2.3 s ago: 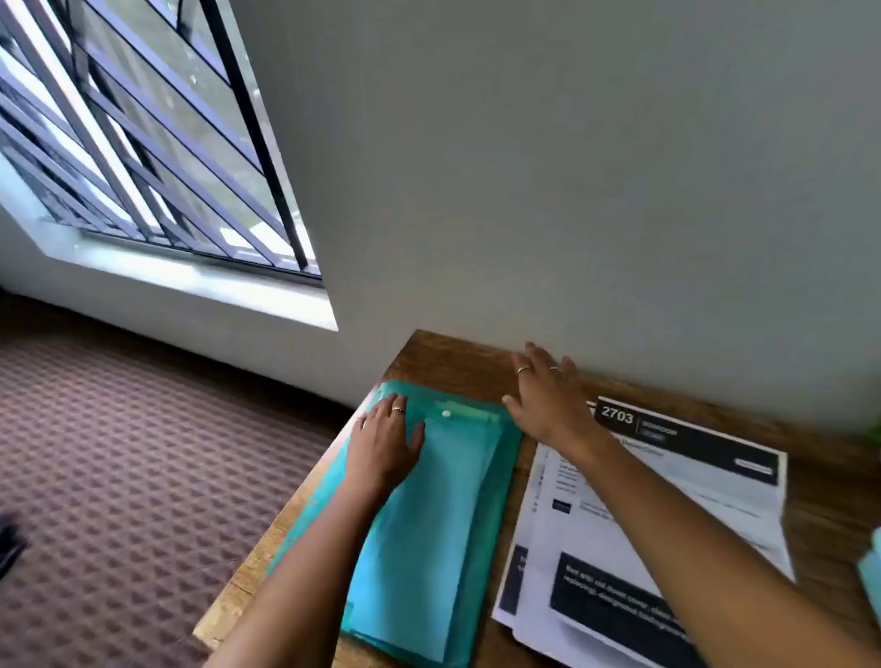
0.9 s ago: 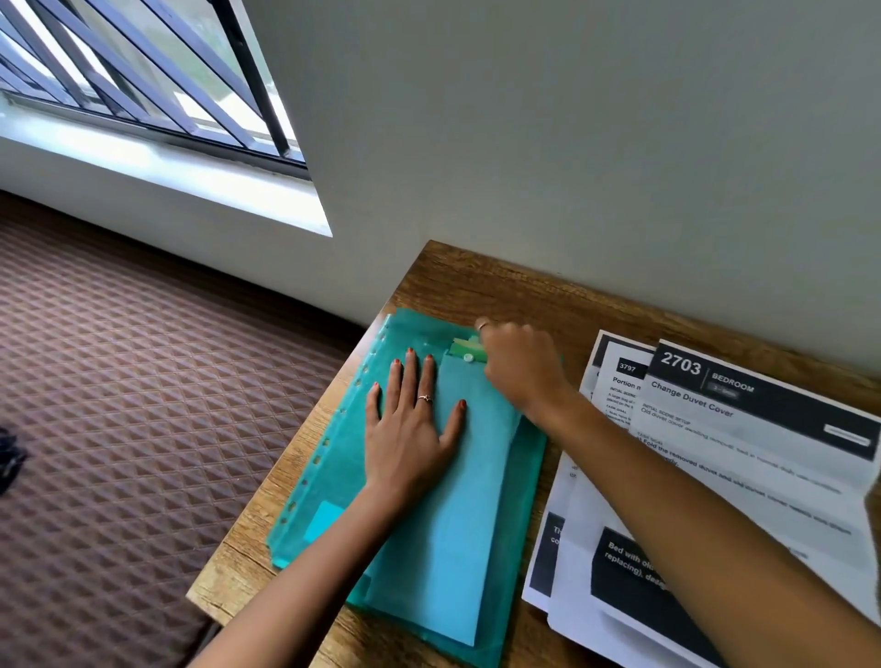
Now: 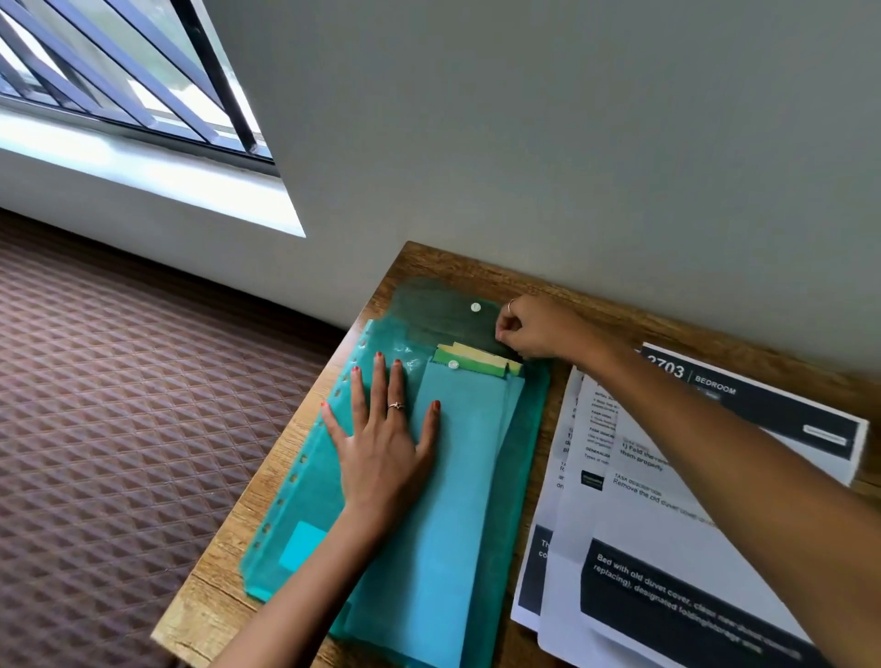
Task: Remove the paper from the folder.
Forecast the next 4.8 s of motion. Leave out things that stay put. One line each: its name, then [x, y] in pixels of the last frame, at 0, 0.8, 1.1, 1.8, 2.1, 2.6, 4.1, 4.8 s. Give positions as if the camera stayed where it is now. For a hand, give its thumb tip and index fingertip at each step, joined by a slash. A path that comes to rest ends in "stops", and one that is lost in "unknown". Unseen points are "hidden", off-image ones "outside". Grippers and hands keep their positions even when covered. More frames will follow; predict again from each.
teal plastic folder: [399, 489] [403, 481] [398, 475] [399, 468] [397, 474] [397, 477] [400, 480] [393, 485]
bunch of white envelopes with yellow flaps: [440, 503] [441, 496] [433, 488] [443, 475] [440, 483] [471, 436] [485, 390] [481, 382]
left hand: [434, 406]/[392, 360] [435, 404]/[399, 357] [430, 402]/[394, 354] [433, 405]/[395, 355] [437, 408]/[397, 357] [445, 410]/[408, 359] [442, 416]/[413, 363] [443, 419]/[414, 364]
right hand: [500, 334]/[495, 340] [481, 360]/[483, 362] [477, 351]/[481, 354] [466, 340]/[470, 347] [467, 352]/[466, 349] [522, 321]/[500, 298] [523, 313]/[533, 300] [523, 310]/[540, 294]

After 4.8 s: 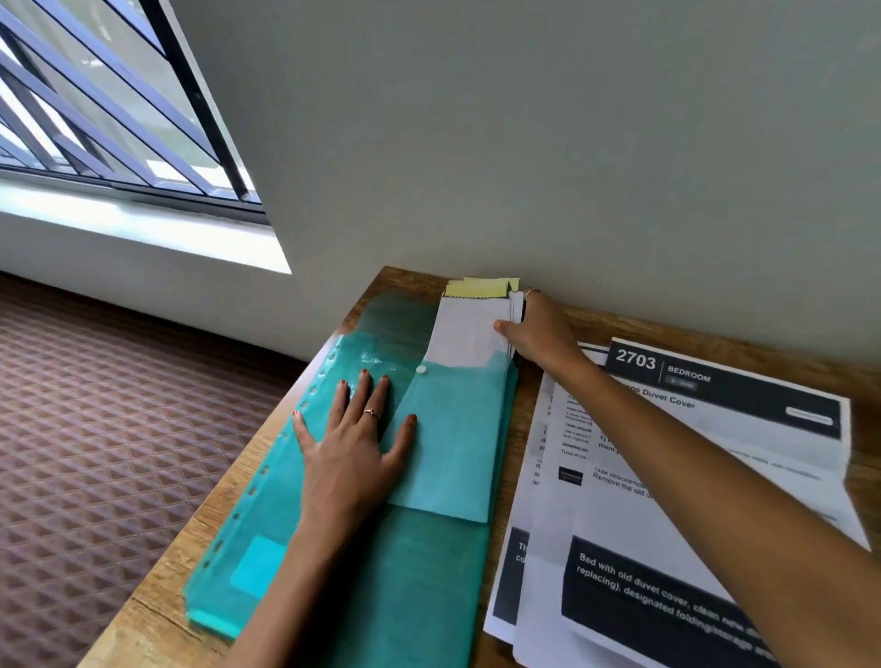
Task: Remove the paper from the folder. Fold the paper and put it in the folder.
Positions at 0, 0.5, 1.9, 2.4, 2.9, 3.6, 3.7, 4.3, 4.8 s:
teal plastic folder: [361, 496] [361, 502] [335, 491] stops
bunch of white envelopes with yellow flaps: [457, 393] [455, 395] [443, 377] stops
printed sheet headed 2703: [716, 503] [716, 503] [716, 503] [712, 490] [715, 548] [674, 624] [673, 626] [660, 637] [657, 623]
left hand: [410, 418]/[384, 371] [422, 451]/[416, 400] [653, 503]/[630, 386] [639, 510]/[594, 389] [598, 412]/[571, 375] [664, 537]/[647, 488] [661, 562]/[661, 492] [657, 581]/[660, 499] [650, 576]/[584, 458]
right hand: [494, 317]/[510, 304] [496, 323]/[511, 308] [756, 441]/[772, 354] [759, 416]/[785, 362] [788, 463]/[792, 450] [733, 589]/[690, 529] [720, 619]/[693, 534] [660, 585]/[675, 507] [662, 597]/[748, 518]

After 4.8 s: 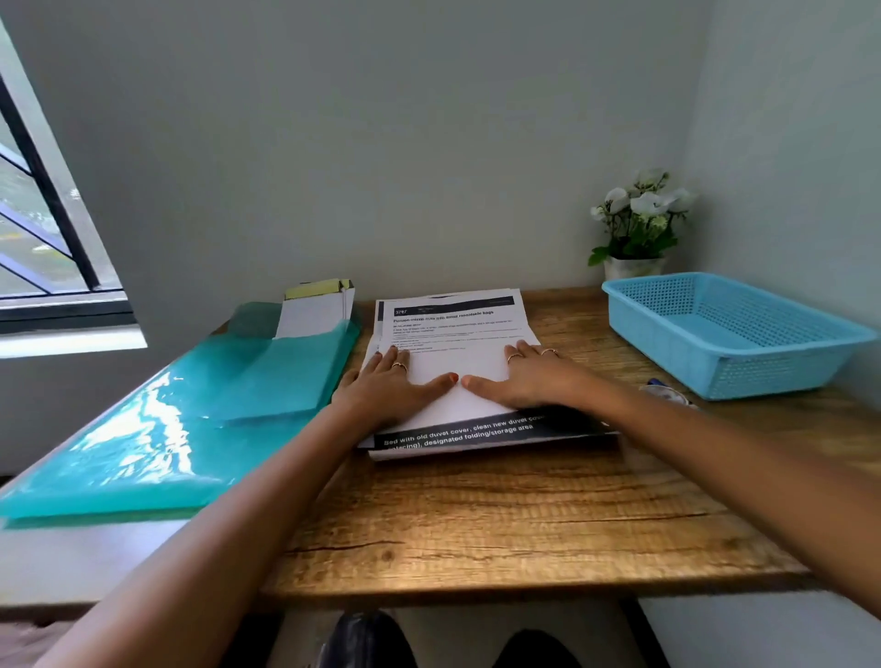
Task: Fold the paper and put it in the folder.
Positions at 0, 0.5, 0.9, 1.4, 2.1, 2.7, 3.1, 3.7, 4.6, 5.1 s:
printed sheet headed 2703: [468, 406] [467, 395] [471, 390] [474, 391] [473, 377] [449, 339] [451, 355] [456, 370] [434, 372] [441, 367]
left hand: [454, 377]/[406, 346] [445, 387]/[409, 349] [429, 391]/[411, 349] [429, 392]/[413, 348] [421, 380]/[404, 326] [392, 328]/[385, 313] [407, 355]/[420, 336] [438, 382]/[448, 353] [438, 383]/[397, 355] [421, 391]/[380, 368]
right hand: [461, 381]/[507, 341] [469, 390]/[513, 362] [517, 379]/[511, 346] [530, 380]/[513, 344] [526, 375]/[518, 321] [510, 329]/[516, 316] [537, 363]/[521, 357] [488, 402]/[482, 356] [427, 394]/[463, 348] [485, 388]/[489, 345]

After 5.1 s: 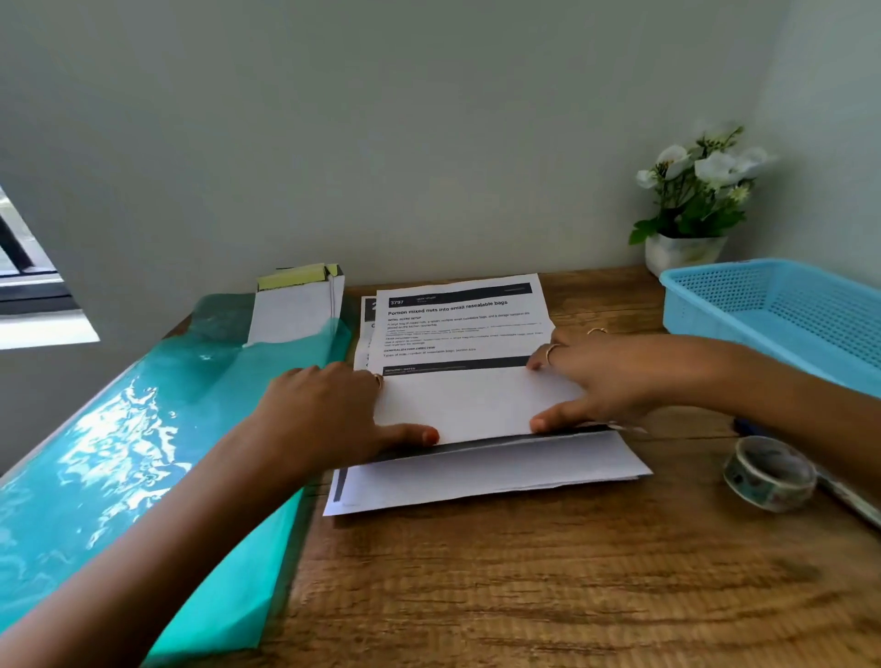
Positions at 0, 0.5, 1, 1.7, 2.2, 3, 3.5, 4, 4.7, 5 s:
printed sheet headed 2703: [468, 409] [476, 409] [484, 407] [502, 472] [502, 473] [493, 467] [500, 463] [490, 423] [378, 340] [261, 337]
left hand: [440, 436]/[381, 388] [441, 443]/[432, 327] [446, 385]/[447, 343] [487, 504]/[505, 425] [486, 513]/[497, 414] [468, 496]/[426, 420] [481, 517]/[433, 394] [426, 380]/[415, 368] [378, 275]/[372, 267] [258, 308]/[243, 263]
right hand: [523, 425]/[519, 357] [527, 430]/[520, 345] [547, 388]/[526, 325] [534, 493]/[518, 447] [509, 489]/[515, 401] [509, 492]/[539, 390] [513, 493]/[547, 383] [559, 398]/[554, 385] [442, 425]/[403, 377] [276, 427]/[326, 366]

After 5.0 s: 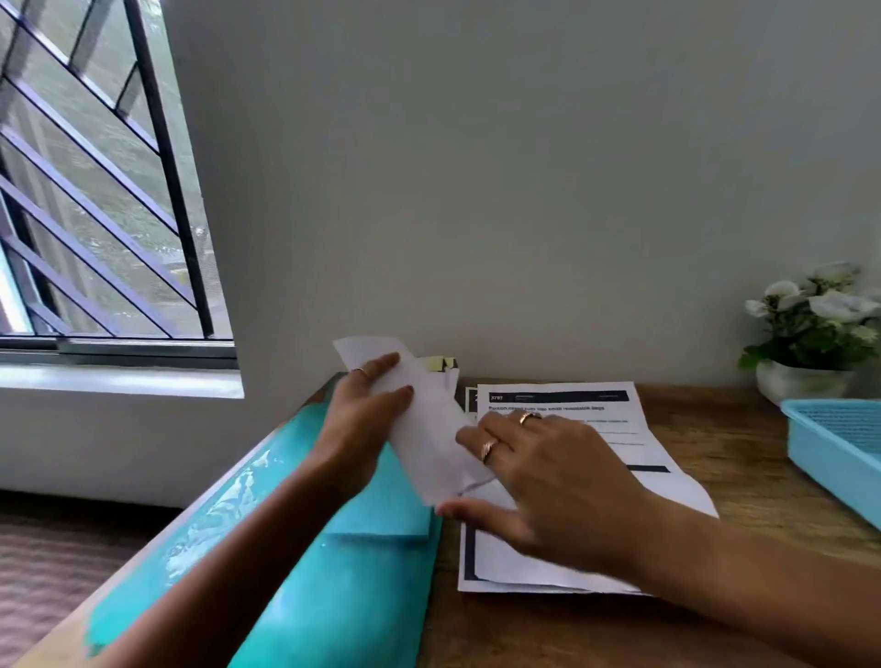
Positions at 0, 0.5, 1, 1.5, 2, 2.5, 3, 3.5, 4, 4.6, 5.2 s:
bunch of white envelopes with yellow flaps: [385, 482] [410, 436] [409, 445] [410, 447] [406, 445] [420, 430] stops
white envelope with yellow flap: hidden hidden hidden hidden hidden [411, 434] [412, 427] [474, 336] [534, 368] [577, 349] [464, 507]
printed sheet headed 2703: [417, 417] [364, 452] [369, 456] [372, 454] [373, 456] [379, 454] [379, 451] [378, 453] [375, 453] [351, 419] [370, 391]
left hand: [410, 392]/[400, 354] [352, 430]/[352, 397] [357, 433]/[361, 400] [361, 432]/[363, 398] [359, 433]/[363, 398] [361, 431]/[363, 397] [359, 432]/[359, 397] [362, 429]/[360, 395] [362, 433]/[362, 400] [341, 392]/[334, 349] [352, 370]/[342, 336]
right hand: [441, 497]/[468, 449] [447, 377]/[438, 368] [456, 392]/[451, 395] [458, 403]/[451, 401] [444, 397]/[445, 393] [447, 358]/[444, 359] [433, 371]/[433, 368] [521, 291]/[521, 284] [587, 300]/[591, 295] [652, 348]/[657, 335] [570, 497]/[571, 470]

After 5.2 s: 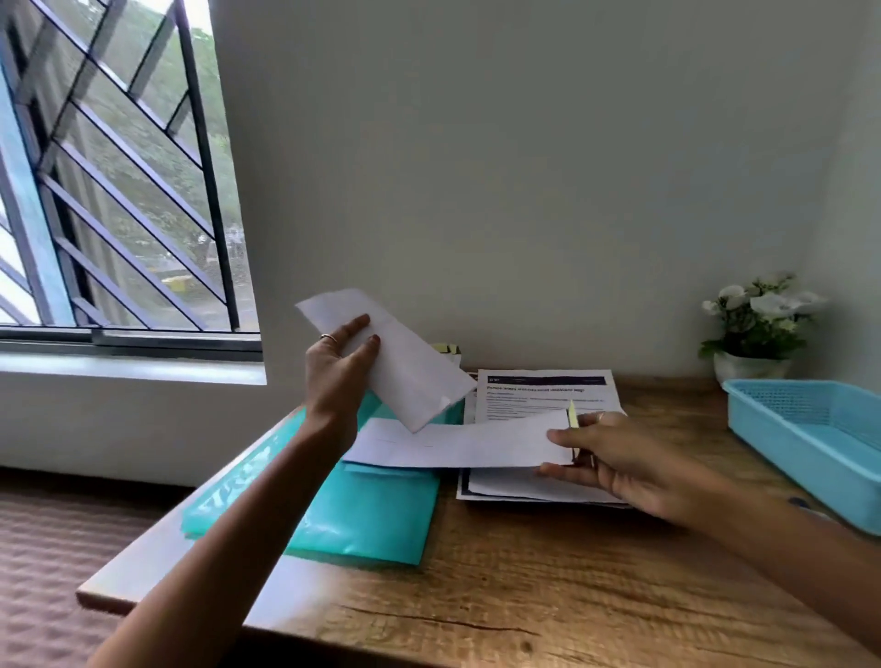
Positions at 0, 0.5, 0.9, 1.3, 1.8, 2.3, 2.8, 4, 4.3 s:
white envelope with yellow flap: [461, 443] [498, 458] [498, 458] [481, 442] [479, 440] [476, 444] [478, 443] [451, 440] [455, 437]
printed sheet headed 2703: [390, 358] [518, 351] [644, 374] [704, 403] [710, 424] [710, 440] [641, 450] [580, 439] [578, 430]
left hand: [377, 340]/[368, 314] [485, 342]/[432, 303] [528, 357]/[480, 337] [587, 480]/[582, 443] [584, 496]/[572, 434] [592, 498]/[574, 422] [593, 504]/[575, 412] [569, 481]/[554, 392] [568, 472]/[550, 378]
right hand: [542, 437]/[545, 424] [598, 355]/[580, 381] [691, 388]/[685, 372] [759, 406]/[745, 379] [758, 416]/[750, 395] [756, 440]/[747, 410] [688, 445]/[674, 422] [557, 418]/[551, 410] [585, 421]/[586, 428]

